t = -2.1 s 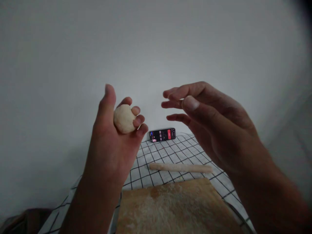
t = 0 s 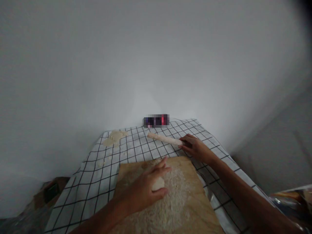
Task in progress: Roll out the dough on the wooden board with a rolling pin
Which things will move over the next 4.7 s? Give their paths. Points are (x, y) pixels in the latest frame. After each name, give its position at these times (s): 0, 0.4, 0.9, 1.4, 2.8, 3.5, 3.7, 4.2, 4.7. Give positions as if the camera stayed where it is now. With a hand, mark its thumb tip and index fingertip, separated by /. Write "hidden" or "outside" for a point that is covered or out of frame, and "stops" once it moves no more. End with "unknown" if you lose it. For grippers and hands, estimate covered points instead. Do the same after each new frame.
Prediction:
pale piece of dough: (158, 185) (160, 184) (156, 187) (152, 191) hidden (159, 184) (154, 188) hidden hidden
wooden rolling pin: (170, 140) (167, 142) (167, 143) (173, 137) (179, 132) stops
left hand: (164, 192)/(174, 171) (164, 194)/(177, 167) (161, 186)/(171, 169) (151, 179)/(156, 155) unknown
right hand: (179, 146)/(178, 143) (178, 148)/(177, 145) (178, 148)/(176, 145) (180, 143)/(181, 140) (185, 138)/(185, 137) stops

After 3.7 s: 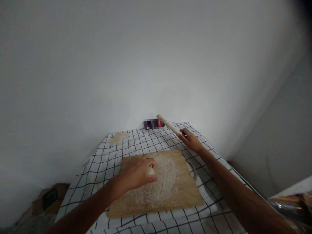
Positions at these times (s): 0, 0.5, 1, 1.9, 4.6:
wooden rolling pin: (173, 128) (174, 127) (173, 128) (172, 128) (165, 148)
left hand: (156, 177)/(153, 169) (158, 167)/(167, 166) (162, 167)/(169, 156) (132, 146)/(141, 144) (131, 151)/(136, 151)
right hand: (178, 134)/(179, 135) (178, 134)/(180, 134) (178, 134)/(180, 135) (178, 135)/(184, 141) (168, 150)/(176, 161)

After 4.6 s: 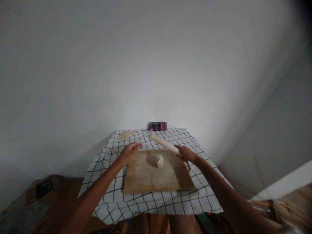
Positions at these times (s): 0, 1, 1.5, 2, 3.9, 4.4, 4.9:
wooden rolling pin: (168, 146) (182, 147) (161, 151) (157, 161) (157, 162) (158, 163) (160, 171)
left hand: (143, 144)/(144, 146) (156, 161)/(157, 153) (143, 133)/(146, 132) (151, 154)/(150, 149) (149, 156)/(150, 149) (150, 157)/(154, 150) (154, 168)/(155, 157)
right hand: (170, 147)/(175, 156) (181, 152)/(180, 163) (171, 147)/(177, 162) (169, 156)/(171, 159) unknown

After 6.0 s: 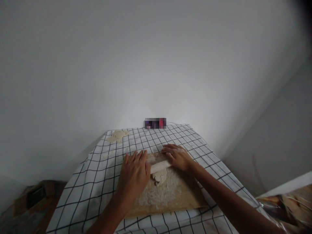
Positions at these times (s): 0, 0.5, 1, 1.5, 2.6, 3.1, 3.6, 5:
wooden rolling pin: (157, 167) (159, 176) (157, 176) (154, 163) (157, 178) (153, 163) (152, 161) (154, 163)
left hand: (146, 162)/(147, 152) (150, 176)/(153, 161) (152, 181)/(152, 166) (145, 157)/(145, 152) (151, 181)/(152, 166) (145, 156)/(146, 152) unknown
right hand: (166, 152)/(162, 152) (174, 167)/(167, 162) (169, 163)/(167, 162) (160, 147)/(160, 152) (171, 170)/(168, 165) (161, 148)/(160, 149) (160, 146)/(159, 144) (164, 148)/(163, 149)

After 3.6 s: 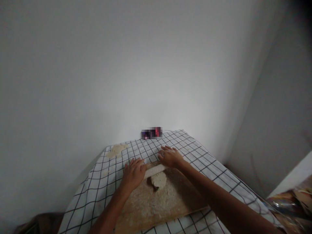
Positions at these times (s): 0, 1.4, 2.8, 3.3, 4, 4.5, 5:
wooden rolling pin: (153, 171) (155, 172) (157, 178) (155, 170) (159, 191) (155, 176) (155, 172)
right hand: (158, 155)/(158, 153) (162, 156)/(161, 158) (165, 161)/(164, 163) (159, 154)/(160, 158) (172, 187)/(167, 177) (164, 161)/(164, 161) (164, 159)/(165, 162)

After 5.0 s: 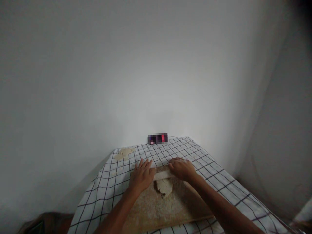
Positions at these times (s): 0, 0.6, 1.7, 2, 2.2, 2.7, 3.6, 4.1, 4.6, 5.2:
pale piece of dough: (164, 187) (164, 187) (164, 187) (164, 187) (164, 187) (164, 187) (164, 187) (164, 187) (171, 182) (168, 184)
wooden rolling pin: (161, 175) (163, 194) (162, 179) (162, 176) (166, 184) (165, 194) (167, 188) (168, 190) (169, 191) (164, 201)
left hand: (151, 168)/(152, 162) (156, 201)/(158, 181) unknown
right hand: (170, 163)/(171, 167) (176, 192)/(171, 181) unknown

